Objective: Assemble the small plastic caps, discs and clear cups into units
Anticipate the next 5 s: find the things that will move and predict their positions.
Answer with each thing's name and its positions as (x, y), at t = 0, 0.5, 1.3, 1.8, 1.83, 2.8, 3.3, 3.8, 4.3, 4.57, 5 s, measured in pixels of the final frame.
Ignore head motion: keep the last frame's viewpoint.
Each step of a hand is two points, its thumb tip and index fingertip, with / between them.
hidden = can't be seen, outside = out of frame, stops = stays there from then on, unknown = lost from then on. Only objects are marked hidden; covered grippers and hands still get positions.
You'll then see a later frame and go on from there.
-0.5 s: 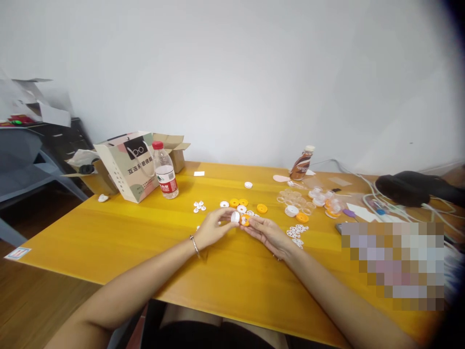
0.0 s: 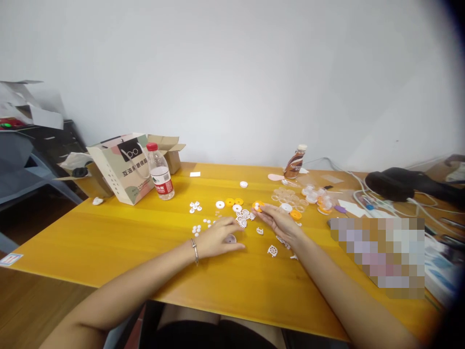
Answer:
orange base disc: (257, 207) (260, 205) (241, 218) (238, 223) (239, 223) (239, 227) (236, 228) (235, 226) (235, 227) (234, 226) (243, 219)
left hand: (245, 250)/(247, 236) (297, 271)/(293, 270) (234, 228)/(237, 228) (230, 227)/(229, 230) (230, 227)/(230, 229) (239, 229)/(241, 225) (238, 227)/(238, 225) (232, 219)/(232, 221) (232, 222)/(231, 221) (233, 220)/(230, 216) (234, 250)/(237, 237)
right hand: (260, 207)/(258, 206) (263, 207)/(263, 201) (243, 223)/(238, 212) (241, 230)/(234, 217) (241, 230)/(234, 217) (237, 233)/(232, 220) (235, 231)/(231, 218) (235, 231)/(232, 217) (234, 233)/(230, 219) (234, 231)/(230, 218) (243, 224)/(241, 211)

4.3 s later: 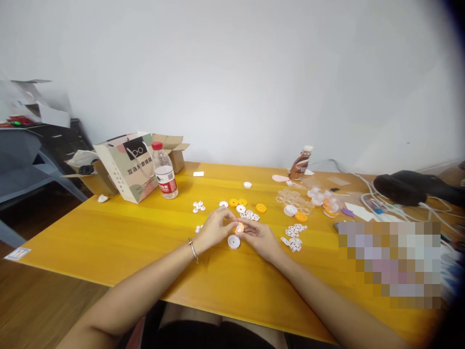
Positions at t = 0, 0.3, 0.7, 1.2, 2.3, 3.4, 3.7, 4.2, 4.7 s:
white round cap: (233, 241) (233, 241) (233, 241) (233, 215) (234, 228) hidden hidden (232, 241) (232, 241)
orange base disc: (239, 228) (238, 227) (247, 220) (244, 220) (238, 228) hidden hidden hidden hidden
white cutout figure: hidden hidden hidden hidden hidden (273, 231) (273, 221) (255, 218) (247, 218)
left hand: (236, 223)/(235, 222) (236, 221)/(234, 216) (237, 251)/(240, 238) (233, 218)/(236, 208) (236, 234)/(237, 227) (259, 238)/(263, 233) (264, 232)/(263, 234) (238, 218)/(241, 207) (243, 221)/(242, 213)
right hand: (238, 234)/(233, 220) (238, 232)/(234, 219) (247, 225)/(244, 211) (244, 226)/(243, 212) (238, 235)/(240, 221) (277, 237)/(275, 233) (272, 224)/(272, 221) (257, 215)/(257, 213) (250, 221)/(253, 219)

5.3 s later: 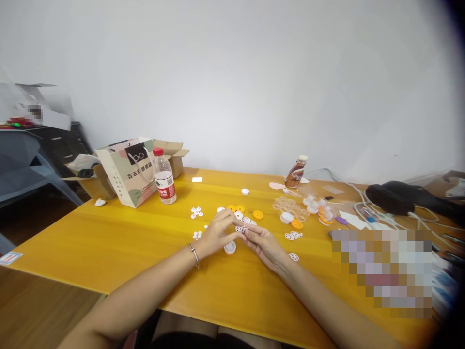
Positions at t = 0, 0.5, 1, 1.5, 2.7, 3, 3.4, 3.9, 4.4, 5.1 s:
white cutout figure: (243, 230) (242, 229) (266, 211) (258, 218) (245, 226) (245, 225) (245, 225) (242, 223) (230, 240) (236, 242)
left hand: (245, 235)/(242, 228) (246, 233)/(241, 231) (241, 228)/(243, 223) (242, 233)/(244, 229) (244, 229)/(245, 222) (243, 227)/(245, 222) (246, 229)/(248, 224) (241, 221)/(241, 218) (233, 240)/(236, 240) (247, 228)/(246, 225)
right hand: (245, 231)/(240, 225) (245, 231)/(243, 226) (268, 213)/(270, 209) (259, 216)/(260, 215) (247, 230)/(244, 221) (248, 228)/(245, 220) (248, 227)/(246, 222) (246, 229)/(245, 221) (232, 254)/(233, 241) (237, 255)/(235, 244)

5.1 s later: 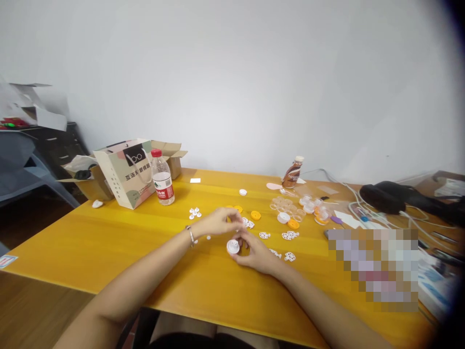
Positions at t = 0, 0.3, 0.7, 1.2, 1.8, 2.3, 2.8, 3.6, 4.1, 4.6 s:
white round cap: (232, 247) (238, 269) (239, 280) (237, 271) (236, 244) (238, 236) (240, 233) (238, 239) stops
orange base disc: hidden hidden (238, 289) hidden hidden hidden (244, 236) (239, 244) (238, 241) (240, 239)
white cutout figure: (234, 242) (238, 261) (238, 272) (237, 262) (236, 238) (236, 231) (235, 231) (234, 231) hidden hidden
clear plastic cup: hidden hidden hidden hidden (229, 210) (230, 222) (233, 227) (233, 229) (231, 238) (233, 235)
bunch of clear plastic cups: (287, 206) (287, 206) (289, 202) (254, 197) (246, 199) stops
left hand: (245, 228)/(243, 225) (279, 211)/(283, 198) (302, 213)/(304, 210) (261, 208)/(265, 202) (228, 212)/(229, 203) (231, 227)/(232, 216) (236, 233)/(234, 226) (231, 235)/(240, 227) (234, 230)/(226, 233) (233, 232)/(231, 231)
right hand: (234, 255)/(233, 244) (244, 284)/(236, 262) (250, 302)/(236, 275) (246, 289)/(236, 267) (236, 253)/(234, 240) (238, 241)/(232, 233) (238, 238)/(233, 228) (240, 238)/(233, 244) (233, 244)/(227, 232) (233, 243)/(226, 234)

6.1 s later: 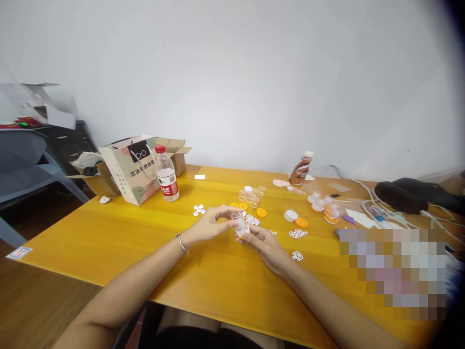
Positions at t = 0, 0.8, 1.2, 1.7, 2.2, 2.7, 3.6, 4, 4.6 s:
left hand: (238, 223)/(244, 212) (241, 227)/(242, 220) (241, 226)/(244, 211) (240, 225)/(243, 217) (243, 224)/(238, 222) (237, 225)/(246, 215) (239, 219)/(238, 215) (241, 224)/(239, 220) (239, 231)/(246, 212)
right hand: (243, 234)/(235, 230) (241, 236)/(232, 229) (242, 235)/(234, 226) (241, 237)/(234, 222) (242, 237)/(237, 223) (244, 234)/(236, 231) (243, 235)/(239, 220) stops

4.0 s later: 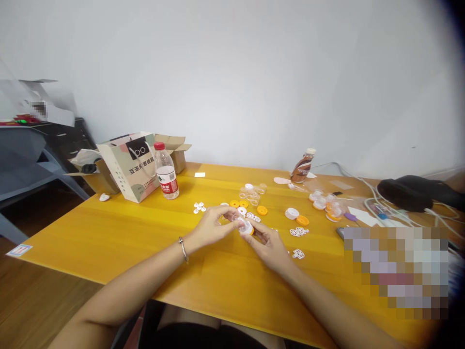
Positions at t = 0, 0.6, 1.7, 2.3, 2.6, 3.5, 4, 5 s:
white round cap: (246, 229) (246, 228) (244, 231) (244, 237) (281, 202) (320, 202) hidden hidden
clear plastic cup: (240, 223) (239, 221) (238, 225) (240, 232) (278, 200) (317, 198) hidden hidden
white disc with center hole: (224, 205) (224, 205) (224, 205) (224, 205) (224, 205) (224, 205) (224, 205) (235, 244)
left hand: (242, 222)/(240, 218) (239, 229)/(247, 210) (235, 228)/(243, 219) (244, 235)/(242, 234) (235, 214)/(236, 208) (203, 208)/(203, 208) (237, 245)/(234, 244) (234, 253)/(240, 238)
right hand: (244, 234)/(237, 220) (244, 234)/(237, 218) (242, 236)/(234, 226) (242, 242)/(235, 233) (276, 206)/(281, 199) (314, 206)/(329, 201) (292, 204)/(298, 195) (289, 207)/(289, 198)

